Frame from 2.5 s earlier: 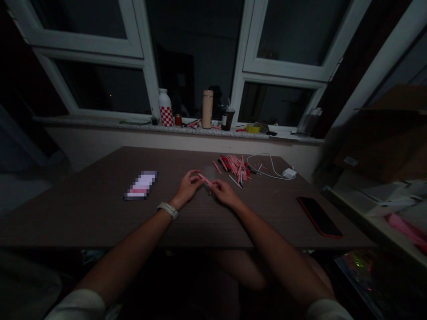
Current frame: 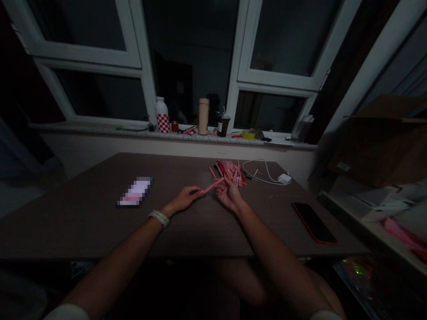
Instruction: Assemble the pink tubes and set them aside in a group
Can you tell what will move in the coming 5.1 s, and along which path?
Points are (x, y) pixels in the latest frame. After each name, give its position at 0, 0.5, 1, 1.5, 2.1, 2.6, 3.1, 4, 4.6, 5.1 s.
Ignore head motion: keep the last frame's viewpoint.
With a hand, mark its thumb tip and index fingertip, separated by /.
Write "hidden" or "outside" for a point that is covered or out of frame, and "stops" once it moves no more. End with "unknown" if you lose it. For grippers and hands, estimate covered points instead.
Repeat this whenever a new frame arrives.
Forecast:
pink tube: (213, 186) (194, 167) (191, 162) (191, 161) (191, 165) stops
pink tube: (213, 173) (213, 173) (213, 173) (213, 173) (208, 171) (204, 169) (194, 187) (204, 189) (206, 187) (202, 187)
left hand: (205, 193)/(206, 195) (193, 174)/(191, 178) (194, 164)/(190, 170) (196, 162)/(191, 165) (218, 171)/(214, 177) (209, 173)/(210, 178) (204, 188)/(206, 189) (203, 189)/(201, 194) (201, 187)/(200, 193) (197, 183)/(193, 195)
right hand: (224, 176)/(215, 180) (215, 182)/(209, 187) (212, 185)/(210, 188) (211, 186)/(209, 189) (213, 186)/(210, 188) (214, 183)/(218, 183) (210, 185)/(213, 190) (217, 179)/(218, 188) stops

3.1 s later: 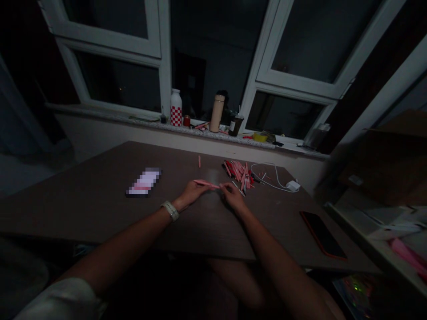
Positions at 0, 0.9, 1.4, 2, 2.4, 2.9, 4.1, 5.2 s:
pink tube: (203, 183) (213, 186) (215, 185) (212, 184) (213, 185) (213, 185) (212, 184) (207, 180)
pink tube: hidden (225, 184) (226, 183) (226, 183) (230, 182) (231, 184) (231, 183) (234, 182)
left hand: (214, 186)/(215, 187) (212, 187)/(210, 191) (211, 184)/(209, 190) (207, 180)/(202, 191) (211, 186)/(209, 187) (210, 181)/(207, 193) (209, 181)/(206, 191) (205, 177)/(204, 185)
right hand: (219, 184)/(222, 189) (228, 178)/(227, 187) (228, 178)/(227, 186) (226, 179)/(225, 185) (225, 179)/(225, 186) (222, 182)/(222, 184) (222, 182)/(222, 183) (228, 180)/(227, 182)

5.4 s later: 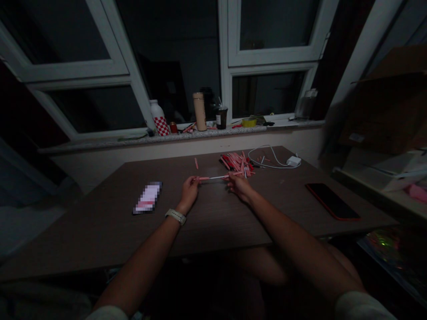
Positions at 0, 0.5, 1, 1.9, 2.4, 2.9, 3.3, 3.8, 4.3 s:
pink tube: (202, 179) (201, 183) (203, 186) (208, 193) (205, 189) stops
thin white refill: (218, 178) (221, 180) (218, 183) (215, 188) (214, 194) stops
left hand: (199, 176)/(201, 180) (199, 178)/(199, 182) (200, 186)/(199, 187) (212, 192)/(211, 192) (208, 193)/(210, 191) (209, 194)/(210, 193) (204, 189)/(206, 191) (202, 190)/(203, 190) (201, 186)/(200, 188)
right hand: (229, 174)/(228, 176) (231, 175)/(231, 177) (228, 176)/(228, 179) (227, 177)/(229, 179) (231, 180)/(236, 172) (231, 181)/(234, 174) (232, 180)/(235, 172) (229, 183)/(230, 177) (228, 183)/(230, 177)

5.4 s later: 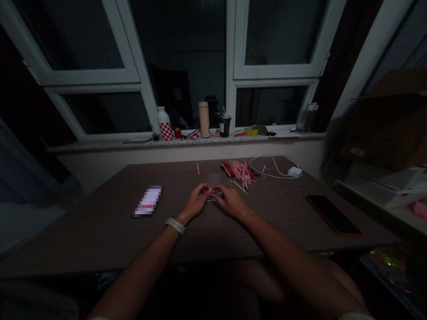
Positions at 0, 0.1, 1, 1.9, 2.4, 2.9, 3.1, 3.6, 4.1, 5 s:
pink tube: hidden hidden hidden hidden hidden hidden hidden (232, 183) (223, 185) (215, 187)
left hand: (212, 190)/(211, 190) (213, 191)/(212, 190) (208, 195)/(208, 195) (210, 187)/(208, 187) (214, 191)/(212, 191) (217, 196)/(216, 193) (216, 196)/(218, 190) (216, 193)/(214, 191) (210, 187)/(208, 185) (206, 183)/(204, 182)

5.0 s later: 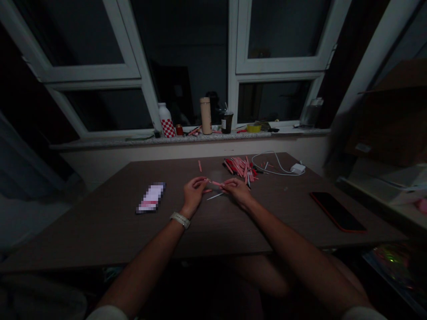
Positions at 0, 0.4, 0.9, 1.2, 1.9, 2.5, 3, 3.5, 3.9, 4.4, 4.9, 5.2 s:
pink tube: (204, 182) (205, 184) (207, 186) (206, 185) (208, 190) (207, 190) (210, 192) (207, 190) stops
thin white refill: (215, 196) (215, 196) (215, 196) (215, 196) (215, 196) (215, 196) (215, 195) (214, 195) (219, 184) stops
pink tube: (218, 184) (217, 185) (218, 184) (224, 178) (233, 174) hidden hidden hidden hidden hidden hidden hidden
left hand: (208, 180)/(206, 179) (211, 181)/(210, 181) (214, 185)/(215, 177) (211, 182)/(213, 175) (206, 188)/(208, 186) (207, 190)/(205, 191) (212, 192)/(215, 191) (209, 191)/(209, 191) (208, 191)/(209, 190) (208, 187)/(207, 187) stops
right hand: (221, 185)/(224, 184) (220, 186)/(224, 185) (219, 187)/(219, 183) (224, 180)/(222, 178) (231, 177)/(233, 169) (232, 188)/(230, 186) (222, 193)/(220, 190) (222, 194)/(222, 193) (228, 186)/(227, 187) stops

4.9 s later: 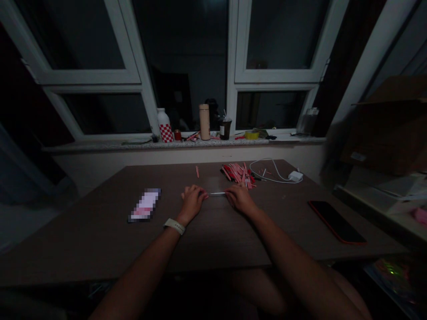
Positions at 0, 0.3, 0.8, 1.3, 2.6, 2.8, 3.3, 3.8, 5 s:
right hand: (227, 193)/(224, 194) (227, 192)/(224, 194) (224, 194)/(222, 195) (223, 195)/(219, 195) (226, 193)/(222, 194) (226, 193)/(222, 194) (225, 193)/(221, 194) (221, 197)/(217, 196) (226, 199)/(235, 204)

